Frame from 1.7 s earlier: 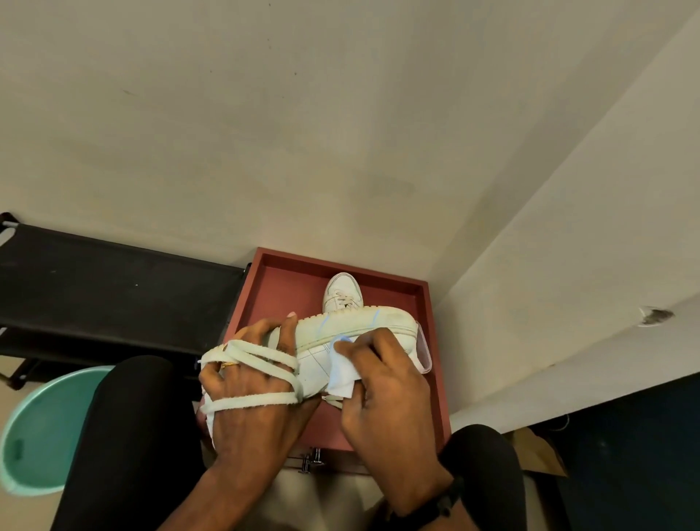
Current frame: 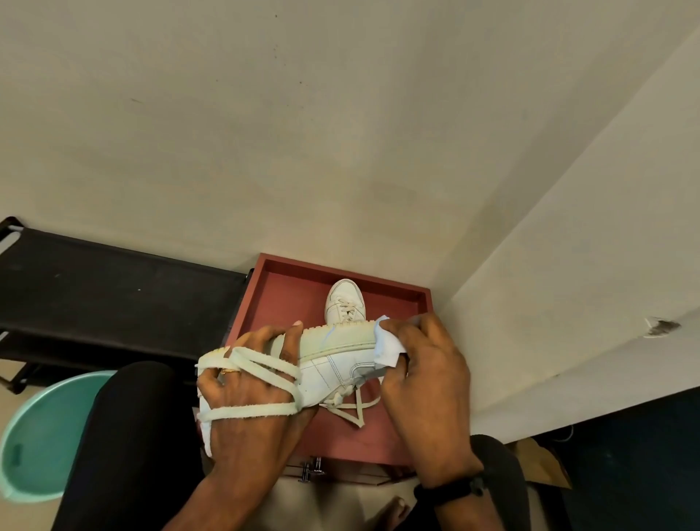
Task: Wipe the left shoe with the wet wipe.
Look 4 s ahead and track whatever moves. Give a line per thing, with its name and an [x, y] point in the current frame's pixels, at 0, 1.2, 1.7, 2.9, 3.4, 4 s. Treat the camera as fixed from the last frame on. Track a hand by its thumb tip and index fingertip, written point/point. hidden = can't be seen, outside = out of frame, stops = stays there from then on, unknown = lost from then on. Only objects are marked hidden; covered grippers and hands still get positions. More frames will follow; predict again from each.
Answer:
white sneaker with thick cream sole: [315, 367] [315, 366] [314, 367] [320, 377] stops
white wet wipe with blue patch: [387, 344] [342, 370] [356, 372] [379, 345] [349, 358] [367, 357]
left hand: [315, 390]/[284, 334] [310, 408]/[289, 353] [315, 400]/[285, 336] [305, 400]/[295, 334] [304, 401]/[297, 339] [300, 411]/[293, 352]
right hand: [395, 358]/[379, 320] [357, 377]/[333, 344] [370, 386]/[352, 347] [392, 355]/[376, 331] [360, 373]/[351, 336] [379, 373]/[365, 339]

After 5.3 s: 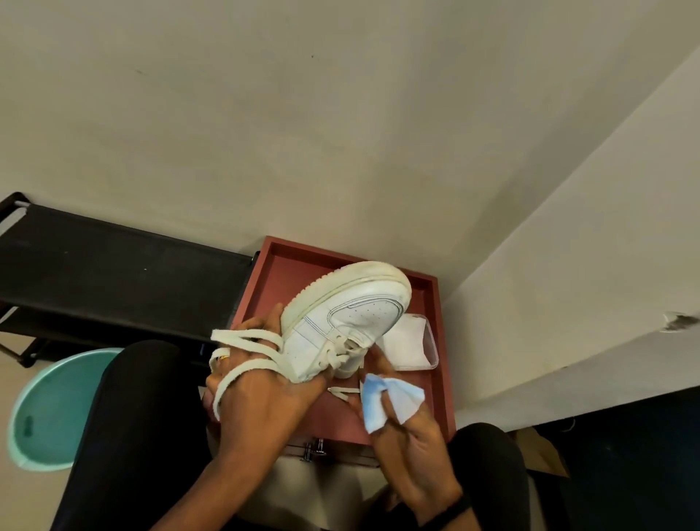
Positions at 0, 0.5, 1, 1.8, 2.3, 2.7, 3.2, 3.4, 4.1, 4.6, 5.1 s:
white sneaker with thick cream sole: [317, 326] [350, 377] [348, 359] [330, 325] [324, 327] [323, 326] [323, 336] [324, 328] [336, 345] [328, 361] [327, 356]
white wet wipe with blue patch: [388, 399] [406, 370] [408, 346] [324, 378] [300, 392] [313, 365] [602, 240] [538, 277] [396, 318] [356, 334] [330, 353]
left hand: [337, 363]/[286, 313] [323, 351]/[331, 335] [336, 392]/[336, 340] [338, 381]/[313, 310] [339, 385]/[239, 345] [322, 375]/[297, 337] [319, 356]/[288, 297] [319, 358]/[304, 313] [330, 389]/[321, 320] [309, 332]/[328, 342] [312, 336]/[328, 330]
right hand: [367, 391]/[363, 373] [382, 364]/[357, 351] [381, 337]/[356, 327] [311, 370]/[301, 365] [293, 384]/[289, 385] [303, 362]/[294, 360] [595, 228]/[585, 225] [525, 274]/[523, 264] [388, 313]/[380, 296] [348, 324]/[339, 312] [327, 350]/[316, 331]

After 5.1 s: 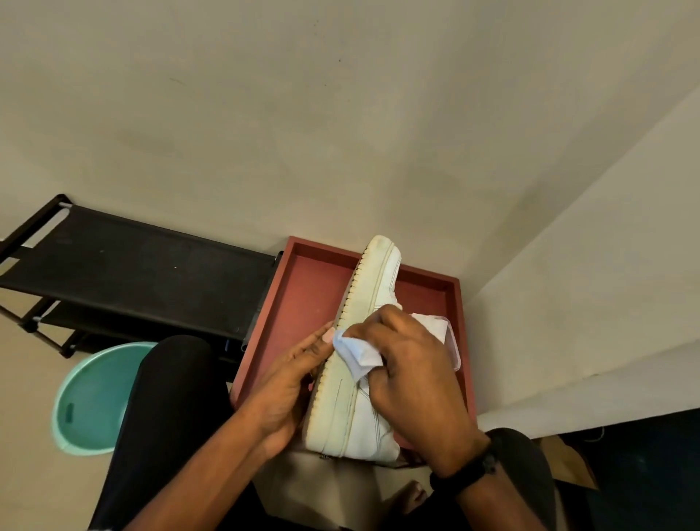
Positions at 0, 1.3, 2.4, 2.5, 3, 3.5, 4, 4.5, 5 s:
white wet wipe with blue patch: [355, 354] [337, 413] [424, 333] [429, 314] [427, 365] [441, 311] [411, 318] [442, 306] [400, 321]
left hand: [338, 336]/[352, 330] [328, 331]/[346, 329] [324, 326]/[346, 336] [323, 327]/[345, 338] [318, 321]/[355, 330] stops
right hand: [353, 350]/[342, 331] [341, 416]/[319, 398] [402, 322]/[399, 323] [409, 302]/[407, 304] [401, 359]/[397, 355] [442, 305]/[439, 286] [417, 338]/[408, 310] [433, 305]/[436, 299] [402, 323]/[394, 308]

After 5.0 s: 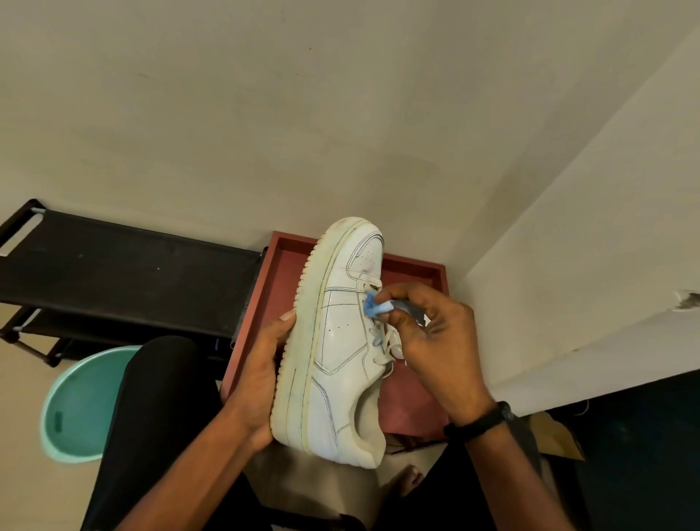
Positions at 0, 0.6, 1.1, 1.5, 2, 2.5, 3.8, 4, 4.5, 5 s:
white wet wipe with blue patch: [383, 308] [394, 297] [376, 297] [408, 298] [379, 322] [369, 342] [400, 320] [390, 306] [349, 325] [334, 357]
left hand: [295, 311]/[332, 314] [295, 307]/[333, 315] [296, 310]/[335, 319] [288, 306]/[330, 312] [293, 311]/[334, 317] [293, 312]/[335, 317] [290, 308]/[330, 315] [294, 311]/[333, 321] [308, 315]/[332, 321] [313, 322]/[328, 327]
right hand: [385, 310]/[375, 296] [396, 293]/[403, 260] [385, 298]/[378, 278] [407, 297]/[410, 281] [393, 323]/[379, 308] [379, 336]/[369, 329] [407, 319]/[401, 304] [393, 310]/[391, 291] [357, 325]/[349, 311] [342, 354]/[330, 351]

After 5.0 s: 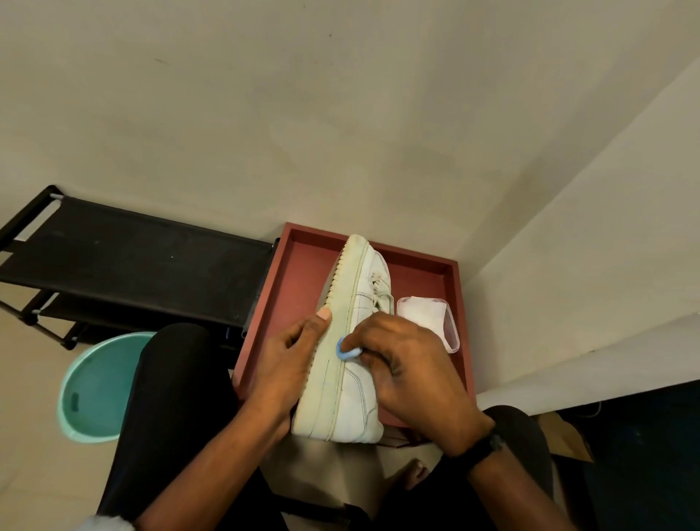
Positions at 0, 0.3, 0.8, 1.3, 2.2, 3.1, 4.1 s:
white sneaker with thick cream sole: [340, 344] [339, 344] [333, 343] [330, 339] [327, 341] [317, 325] [327, 320]
white wet wipe with blue patch: [348, 350] [356, 335] [345, 361] [378, 367] [335, 365] [351, 399] [405, 317]
left hand: [327, 315]/[341, 320] [330, 311]/[335, 321] [329, 310]/[327, 319] [310, 306]/[321, 318] [312, 309]/[321, 320] [282, 296]/[302, 303] [287, 300]/[316, 301]
right hand: [356, 348]/[343, 344] [357, 338]/[352, 325] [354, 360]/[339, 351] [365, 361]/[368, 332] [337, 381]/[330, 358] [359, 402]/[346, 394] [404, 324]/[392, 307]

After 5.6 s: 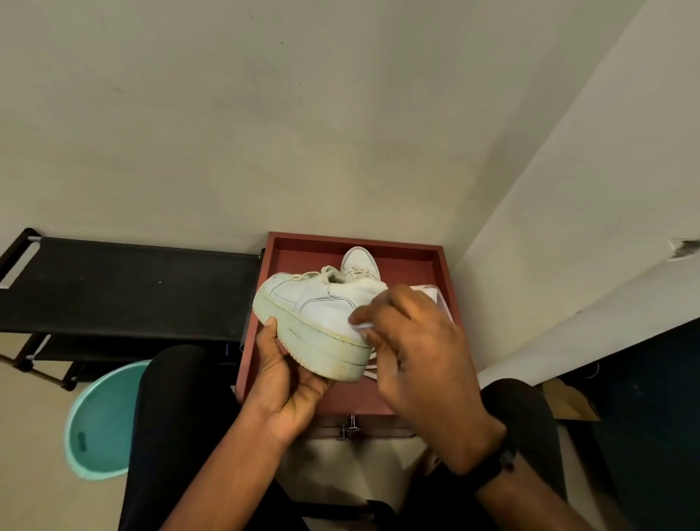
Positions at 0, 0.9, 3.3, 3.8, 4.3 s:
white sneaker with thick cream sole: [323, 320] [313, 315] hidden hidden [287, 287]
white wet wipe with blue patch: [363, 326] [348, 342] [334, 368] [388, 343] [359, 313]
right hand: [374, 329]/[356, 318] [365, 338]/[344, 325] [301, 362]/[304, 341] [382, 338]/[377, 327] [367, 306]/[342, 290]

